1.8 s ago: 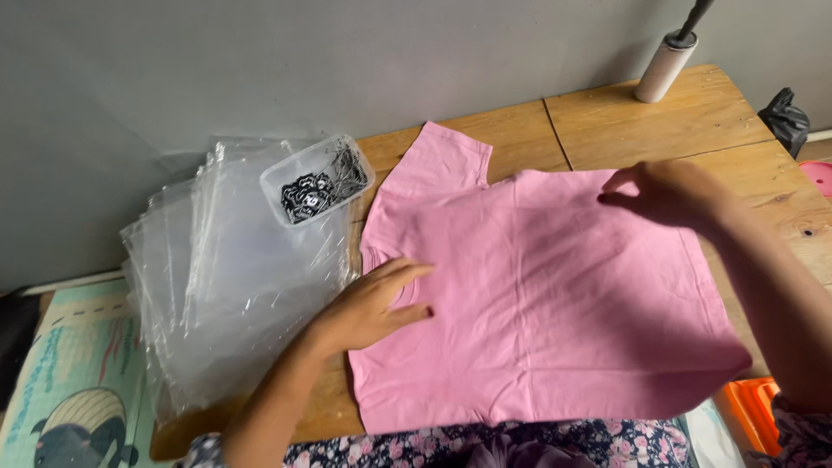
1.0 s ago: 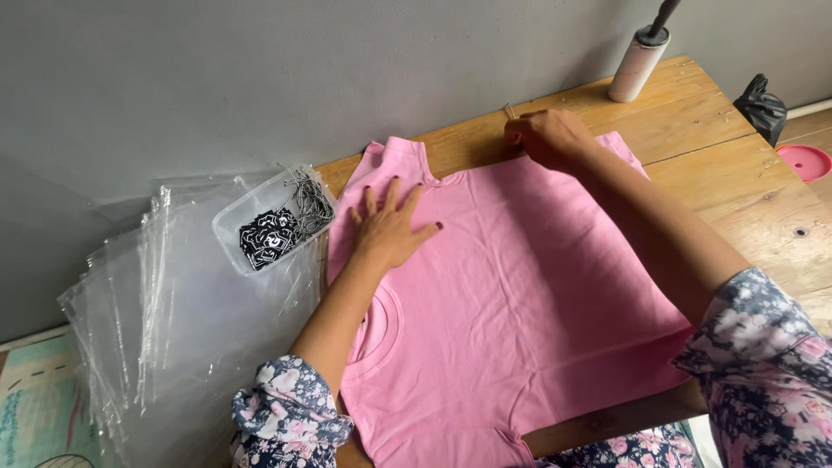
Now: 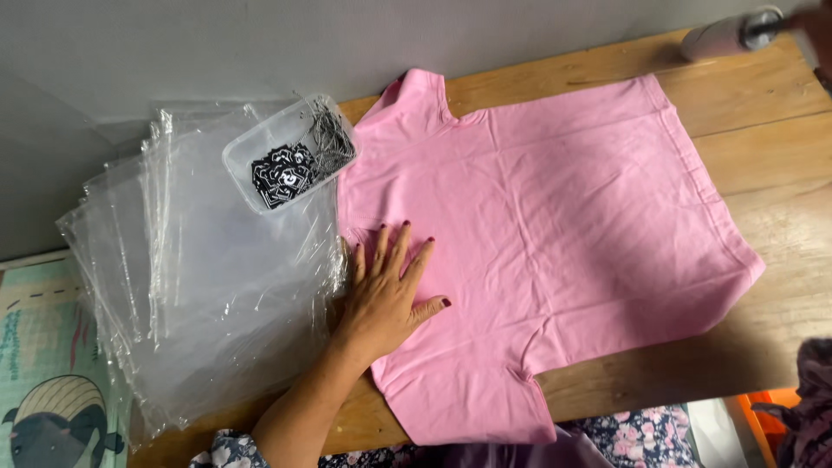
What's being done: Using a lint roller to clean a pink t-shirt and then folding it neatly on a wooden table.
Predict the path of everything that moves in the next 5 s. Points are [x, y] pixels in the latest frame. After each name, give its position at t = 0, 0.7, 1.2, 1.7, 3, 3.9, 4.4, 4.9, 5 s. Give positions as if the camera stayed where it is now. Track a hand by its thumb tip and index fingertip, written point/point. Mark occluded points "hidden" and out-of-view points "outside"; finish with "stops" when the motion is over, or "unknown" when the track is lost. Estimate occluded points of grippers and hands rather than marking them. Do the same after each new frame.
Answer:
white lint roller with dark handle: [644, 98] [544, 195] [527, 281] [628, 226] [604, 246] [622, 240] [604, 241] [786, 204] [770, 220]
left hand: [448, 302]/[431, 240] [441, 313]/[415, 243] [462, 347]/[440, 260] [465, 357]/[446, 264] [457, 352]/[446, 265] [463, 352]/[448, 267] [462, 350]/[440, 263] [458, 343]/[436, 259] [458, 343]/[437, 259]

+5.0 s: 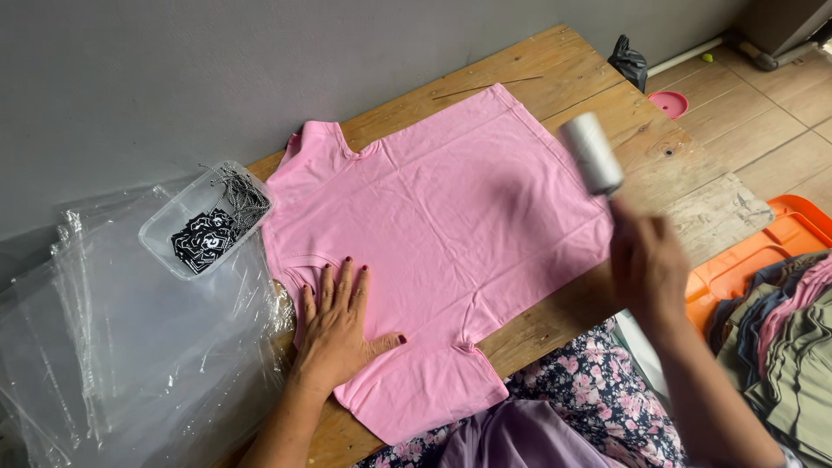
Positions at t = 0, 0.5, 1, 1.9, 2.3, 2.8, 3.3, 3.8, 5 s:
white lint roller with dark handle: [591, 153] [630, 172] [612, 220] [467, 297] [610, 154] [538, 158] [453, 173] [424, 172] [403, 209]
left hand: [404, 335]/[364, 266] [403, 333]/[365, 264] [408, 341]/[376, 267] [406, 329]/[364, 262] [403, 328]/[362, 266] [399, 325]/[357, 265] [430, 343]/[394, 275] [400, 312]/[355, 257] [403, 322]/[364, 264]
right hand: [610, 222]/[617, 221] [650, 244]/[648, 217] [647, 297]/[643, 265] [546, 343]/[526, 315] [633, 224]/[630, 195] [576, 223]/[565, 198] [505, 219]/[489, 193] [479, 203]/[461, 182] [466, 227]/[441, 213]

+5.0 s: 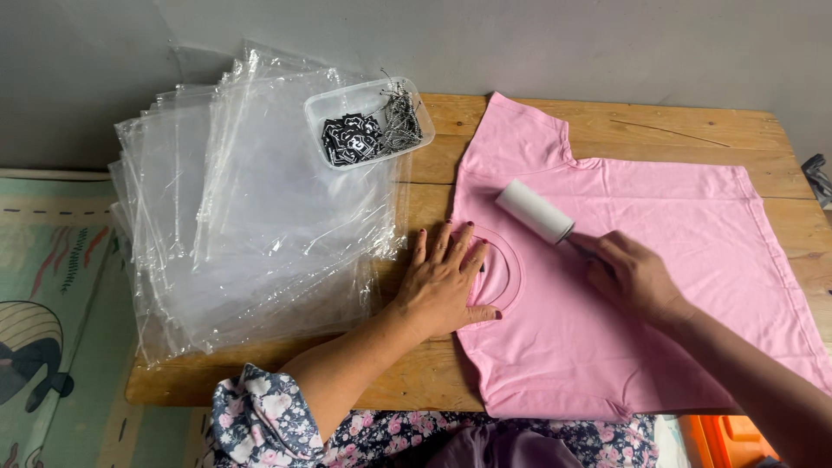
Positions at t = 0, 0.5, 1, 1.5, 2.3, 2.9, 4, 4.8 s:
white lint roller with dark handle: [534, 212] [494, 206] [483, 214] [480, 208] [475, 306] [486, 309] [510, 390] [546, 309]
left hand: [499, 315]/[484, 243] [502, 315]/[485, 240] [505, 325]/[484, 268] [499, 319]/[483, 268] [442, 217]/[445, 188] [450, 229]/[457, 203] [473, 272]/[475, 207] [478, 294]/[483, 236]
right hand: [594, 260]/[578, 235] [561, 243]/[542, 220] [546, 249]/[527, 230] [540, 243]/[525, 227] [548, 340]/[529, 313] [567, 334]/[554, 322] [589, 402]/[573, 395] [607, 380]/[590, 352]

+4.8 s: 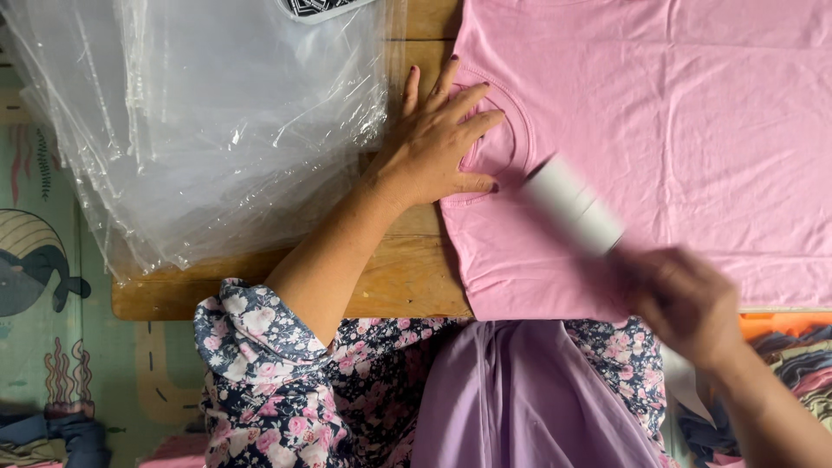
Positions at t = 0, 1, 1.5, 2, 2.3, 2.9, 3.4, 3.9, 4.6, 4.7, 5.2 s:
white lint roller with dark handle: [573, 205] [657, 130] [653, 126] [649, 133] [650, 132] [653, 125] [656, 124] [640, 141] [549, 90] [529, 98] [590, 164]
left hand: [492, 191]/[500, 115] [613, 442]/[685, 440] outside outside [706, 458]/[731, 442] [699, 432]/[707, 420] [676, 426]/[683, 414] [574, 28]/[576, 17] [431, 19]/[460, 11] [428, 19]/[454, 12] [512, 91]/[533, 105]
right hand: [637, 284]/[623, 255] [697, 216]/[697, 177] [689, 217]/[693, 176] [688, 218]/[690, 179] [687, 219]/[695, 181] [699, 214]/[698, 175] [704, 211]/[701, 172] [680, 212]/[691, 184] [602, 164]/[595, 138] [588, 170]/[576, 141] [640, 243]/[637, 218]

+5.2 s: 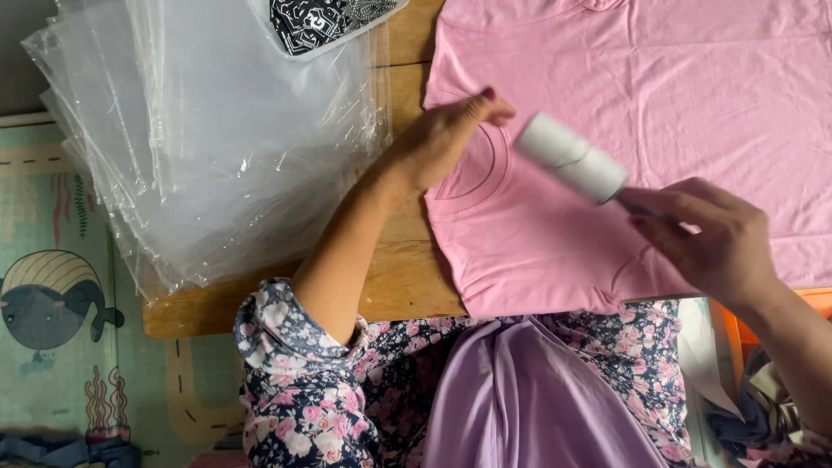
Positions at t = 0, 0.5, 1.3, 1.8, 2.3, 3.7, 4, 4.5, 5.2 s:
pink t-shirt: [634, 143] [634, 143] [615, 106] [605, 107] [599, 108] [628, 104] [636, 133] stops
white lint roller with dark handle: [572, 159] [529, 233] [459, 199] [524, 208] [528, 190] [450, 364] [549, 162] [582, 204] [629, 247]
left hand: [483, 96]/[511, 108] [503, 152]/[522, 97] [441, 61]/[466, 63] [511, 141]/[502, 78] [459, 77]/[481, 52] [453, 57]/[479, 50] [476, 174]/[500, 96] [511, 238]/[529, 133] [504, 236]/[520, 132]
right hand: [628, 231]/[622, 207] [610, 271]/[602, 248] [535, 234]/[520, 212] [594, 253]/[589, 232] [598, 238]/[598, 219] [523, 346]/[554, 344] [630, 219]/[632, 217] [668, 250]/[660, 247] [678, 316]/[686, 288]

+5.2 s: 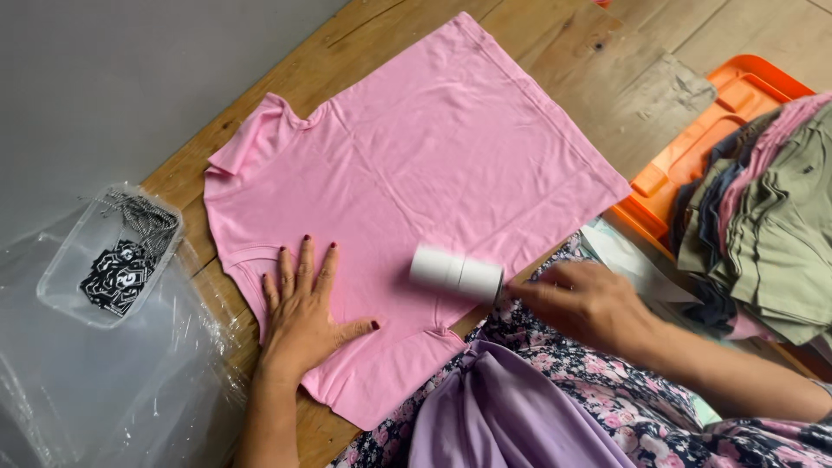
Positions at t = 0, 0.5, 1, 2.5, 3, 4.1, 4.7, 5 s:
white lint roller with dark handle: [456, 274] [490, 251] [567, 176] [489, 73] [365, 142] [209, 148] [223, 132] [230, 164]
left hand: [377, 324]/[330, 244] [377, 324]/[327, 246] [382, 317]/[333, 244] [430, 324]/[372, 247] [381, 282]/[325, 236] [340, 263]/[296, 236] [351, 266]/[299, 249] [308, 255]/[264, 237]
right hand: [529, 298]/[512, 279] [561, 282]/[558, 266] [613, 236]/[617, 226] [546, 111]/[531, 97] [431, 149]/[420, 145] [262, 131]/[248, 125] [286, 128]/[268, 129] [288, 151]/[267, 143]

